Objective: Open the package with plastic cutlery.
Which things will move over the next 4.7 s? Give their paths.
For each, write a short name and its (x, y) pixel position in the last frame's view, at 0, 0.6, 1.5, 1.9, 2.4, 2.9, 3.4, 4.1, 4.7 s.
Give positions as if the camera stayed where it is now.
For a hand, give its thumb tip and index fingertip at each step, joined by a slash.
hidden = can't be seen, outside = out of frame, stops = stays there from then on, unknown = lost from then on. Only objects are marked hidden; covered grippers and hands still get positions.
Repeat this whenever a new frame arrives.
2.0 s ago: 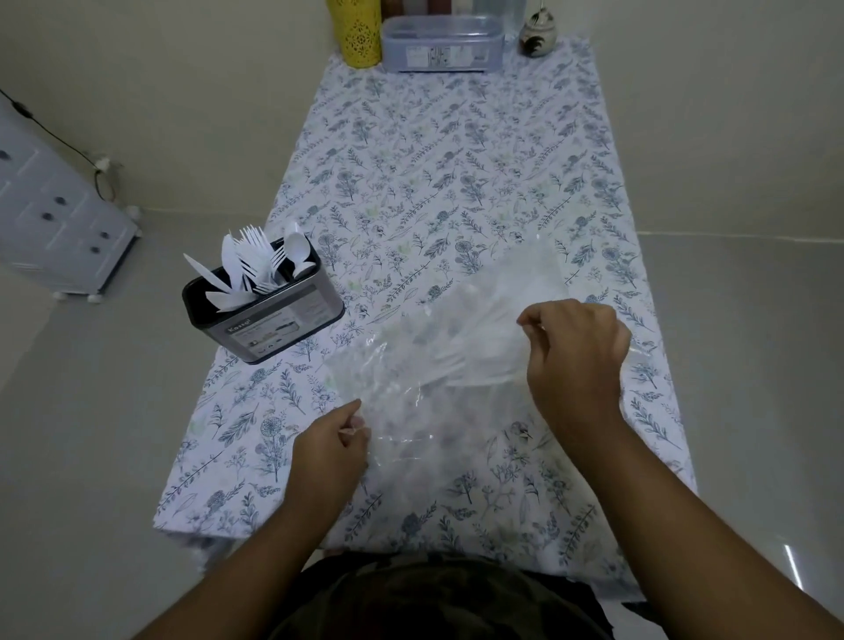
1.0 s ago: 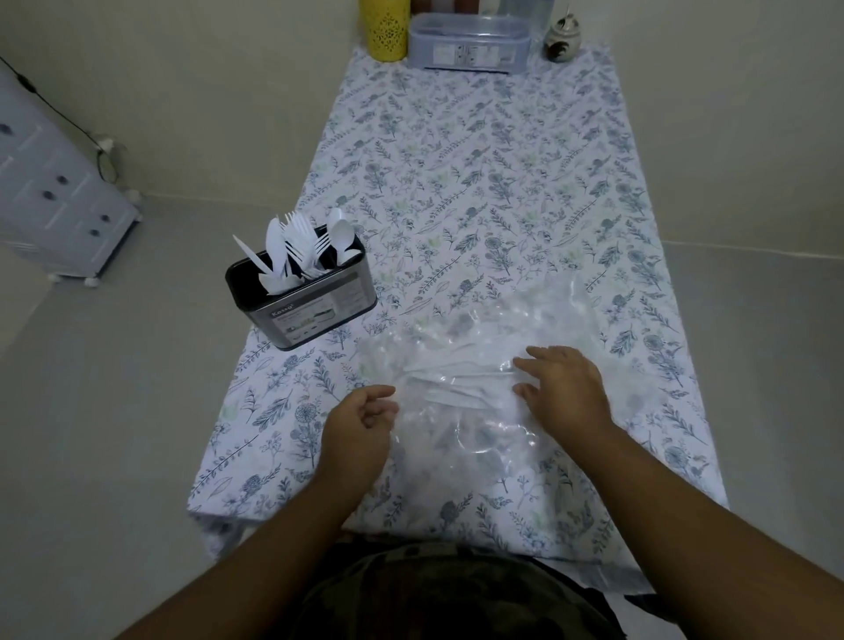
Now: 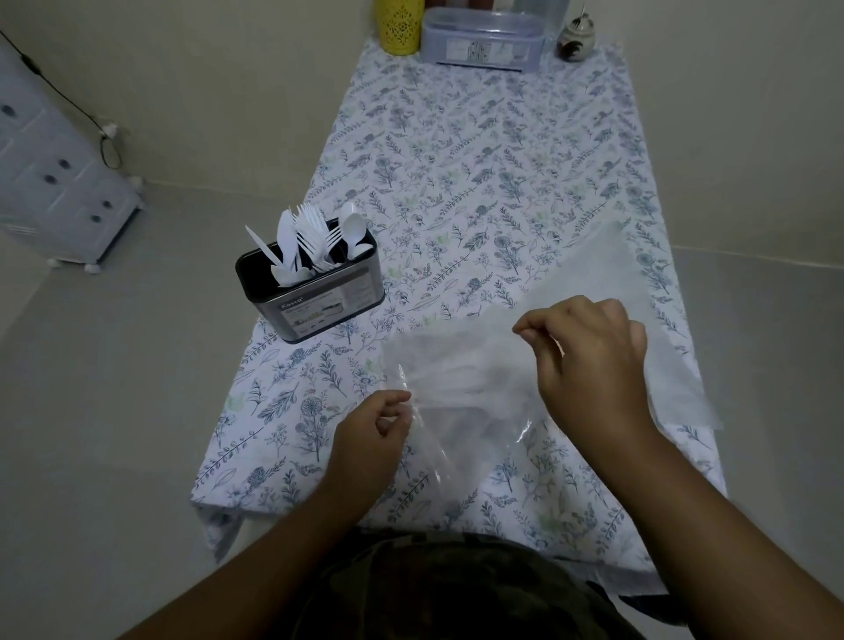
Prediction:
clear plastic bag: (527, 363) (527, 358) (530, 357) (530, 351) (531, 357) (528, 359) (519, 353) (506, 355) (511, 360)
bunch of mixed white plastic cutlery: (468, 383) (468, 383) (468, 383) (476, 377) (482, 372) (446, 393) (377, 372) (440, 393) (433, 393)
left hand: (407, 412)/(410, 396) (415, 412)/(408, 409) (470, 402)/(458, 415) unknown
right hand: (532, 330)/(522, 331) (489, 375)/(496, 359) (455, 408)/(445, 397) (473, 385)/(465, 372) (505, 360)/(491, 351) (522, 351)/(505, 346) (465, 434)/(465, 378) (460, 454)/(469, 386) (453, 441)/(436, 411)

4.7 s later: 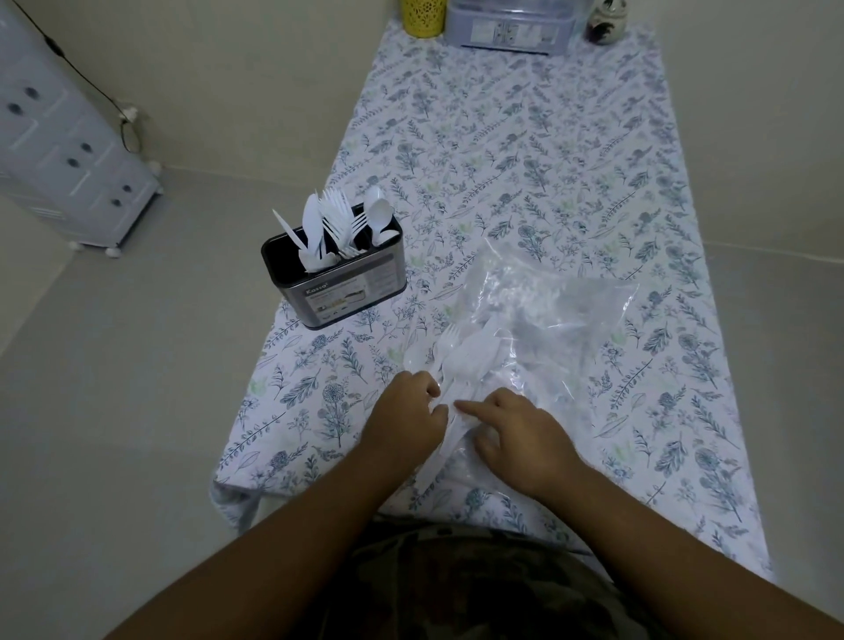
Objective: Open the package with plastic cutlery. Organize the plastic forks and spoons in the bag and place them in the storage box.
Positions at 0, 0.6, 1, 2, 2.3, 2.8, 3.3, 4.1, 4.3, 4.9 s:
bunch of white plastic knives: hidden hidden hidden (535, 408) (532, 418) (530, 427) (511, 424) (529, 423) (512, 404) (522, 426)
left hand: (444, 403)/(435, 390) (440, 399)/(434, 392) (447, 410)/(438, 418) (482, 368)/(480, 384) (469, 395)/(467, 406) (442, 380)/(436, 391) (463, 406)/(460, 416) (459, 401)/(454, 408) (491, 445)/(477, 452) (436, 406)/(431, 414)
right hand: (476, 431)/(458, 401) (488, 418)/(476, 404) (504, 417)/(493, 407) (513, 388)/(500, 391) (515, 400)/(502, 401) (515, 418)/(498, 415) (490, 409)/(477, 413) (505, 407)/(498, 409) (494, 397)/(484, 398) (502, 420)/(490, 409)

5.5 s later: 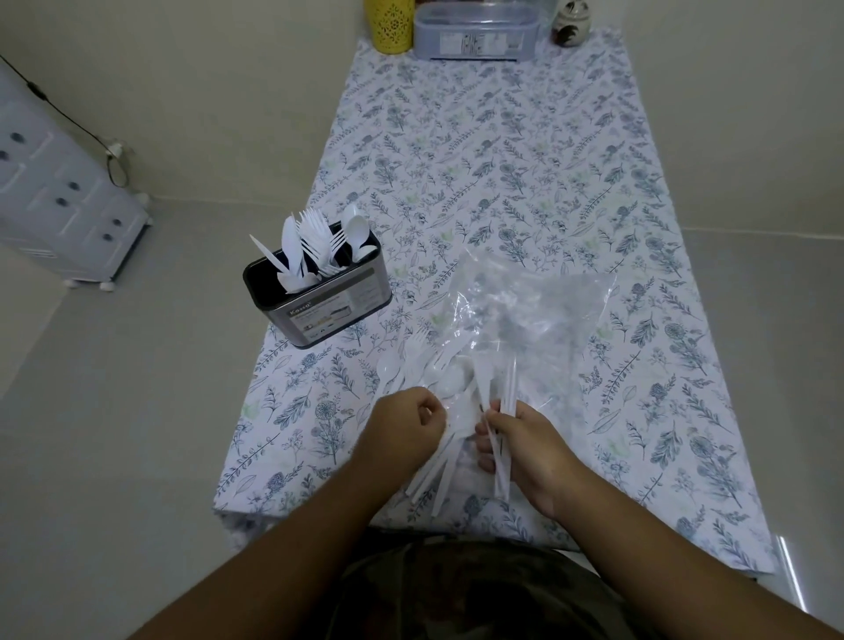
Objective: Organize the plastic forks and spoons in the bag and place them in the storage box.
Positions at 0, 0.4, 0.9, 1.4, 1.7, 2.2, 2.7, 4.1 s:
bunch of white plastic knives: (502, 426) (509, 423) (518, 422) (496, 416) (537, 401) (519, 414) stops
left hand: (441, 411)/(443, 414) (415, 400)/(410, 401) (422, 404)/(415, 414) (454, 433)/(453, 449) (421, 405)/(412, 407) (444, 453)/(431, 439) (422, 411)/(414, 384) (436, 443)/(433, 401)
right hand: (485, 415)/(479, 416) (497, 436)/(479, 415) (499, 402)/(499, 410) (467, 409)/(468, 408) (519, 399)/(515, 397) (509, 428)/(506, 421) (487, 420)/(486, 407) (495, 413)/(487, 403)

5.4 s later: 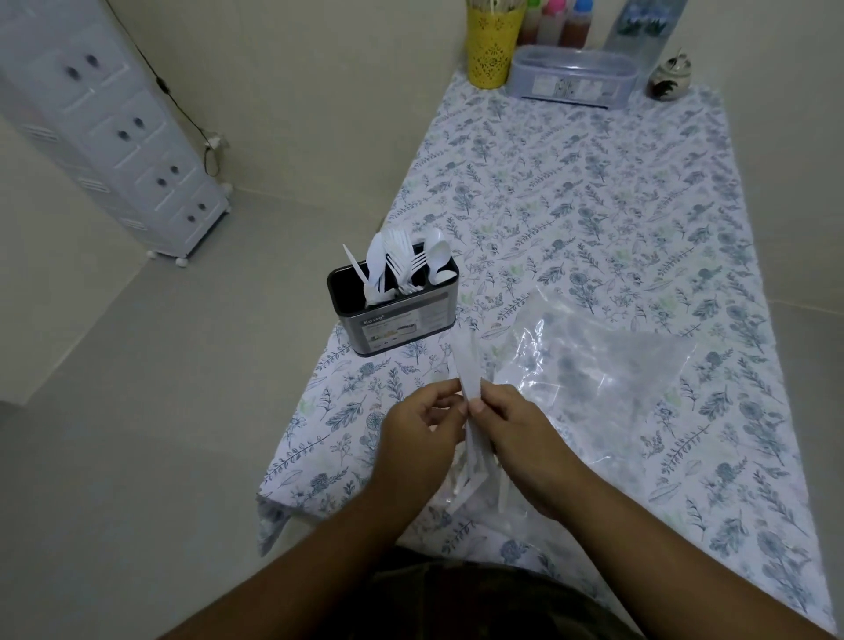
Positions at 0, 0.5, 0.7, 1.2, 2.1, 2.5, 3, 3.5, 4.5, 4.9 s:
bunch of white plastic knives: (471, 396) (352, 247) (328, 224) (333, 225) (335, 244) (352, 284) stops
bunch of white plastic forks: hidden hidden hidden hidden hidden hidden hidden hidden (474, 430) (497, 462)
left hand: (461, 405)/(468, 379) (340, 270)/(340, 240) (312, 236)/(313, 209) (314, 238)/(313, 211) (318, 252)/(313, 233) (327, 295)/(328, 273) (411, 416)/(403, 419) (428, 410)/(422, 411) (465, 428)/(459, 426) (464, 425)/(465, 431)
right hand: (472, 394)/(445, 388) (357, 260)/(333, 269) (331, 229)/(317, 209) (324, 227)/(324, 216) (333, 246)/(336, 248) (351, 291)/(361, 282) (452, 371)/(441, 356) (513, 486)/(505, 456) (471, 409)/(473, 412) (498, 427)/(467, 435)

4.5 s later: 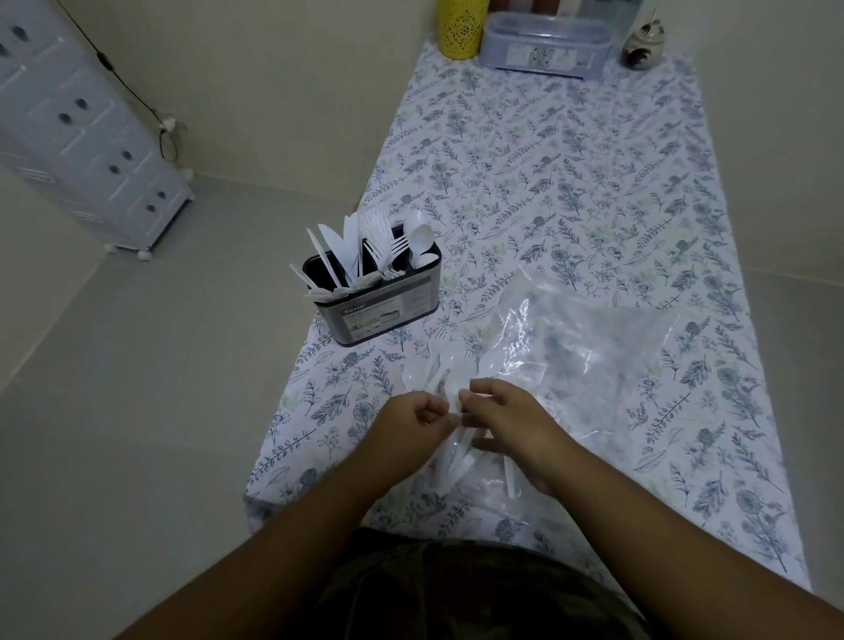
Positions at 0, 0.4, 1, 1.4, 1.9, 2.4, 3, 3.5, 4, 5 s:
bunch of white plastic forks: (464, 416) (490, 445) (515, 438) (494, 431) (486, 434) (483, 431) (481, 416) (482, 435) (494, 436) (523, 450)
left hand: (455, 414)/(449, 412) (454, 411)/(455, 417) (437, 418)/(432, 420) (464, 427)/(458, 429) (486, 429)/(472, 431) (481, 436)/(476, 433) (466, 423)/(471, 400) (457, 406)/(454, 415) (424, 392)/(412, 389) (514, 456)/(530, 456)
right hand: (460, 394)/(462, 397) (489, 410)/(457, 420) (510, 424)/(493, 418) (486, 417)/(480, 418) (485, 422)/(472, 425) (484, 425)/(469, 419) (488, 411)/(474, 395) (472, 432)/(482, 404) (488, 438)/(483, 410) (520, 446)/(522, 416)

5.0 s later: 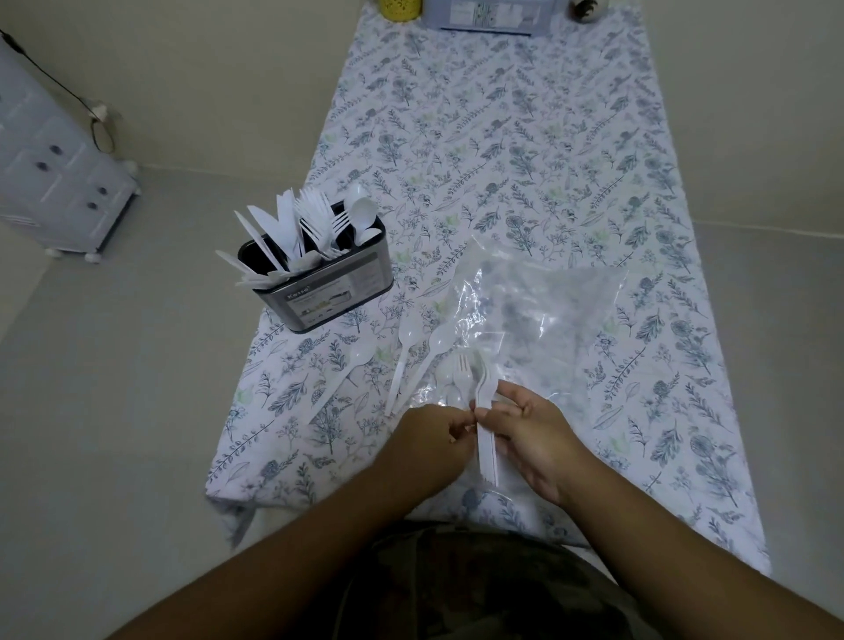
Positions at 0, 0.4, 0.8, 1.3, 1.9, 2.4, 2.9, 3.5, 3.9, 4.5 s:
bunch of white plastic forks: (487, 420) (515, 412) (489, 409) (438, 413) (376, 292) (339, 197) (317, 226) stops
white plastic fork: hidden hidden hidden hidden hidden hidden (306, 268) (332, 264) (391, 325) (388, 311)
left hand: (472, 427)/(488, 425) (485, 424)/(475, 419) (471, 429)/(480, 395) (420, 408)/(426, 419) (353, 312)/(353, 294) (313, 206)/(308, 201) (272, 228)/(277, 219) (361, 290)/(335, 269) (335, 336)/(337, 329) (352, 380)/(348, 383)
right hand: (478, 416)/(480, 387) (505, 413)/(506, 383) (490, 407)/(482, 383) (427, 414)/(431, 400) (374, 305)/(366, 318) (335, 193)/(326, 197) (376, 229)/(363, 208) (349, 252)/(333, 241) (402, 294)/(390, 283) (427, 334)/(427, 335)

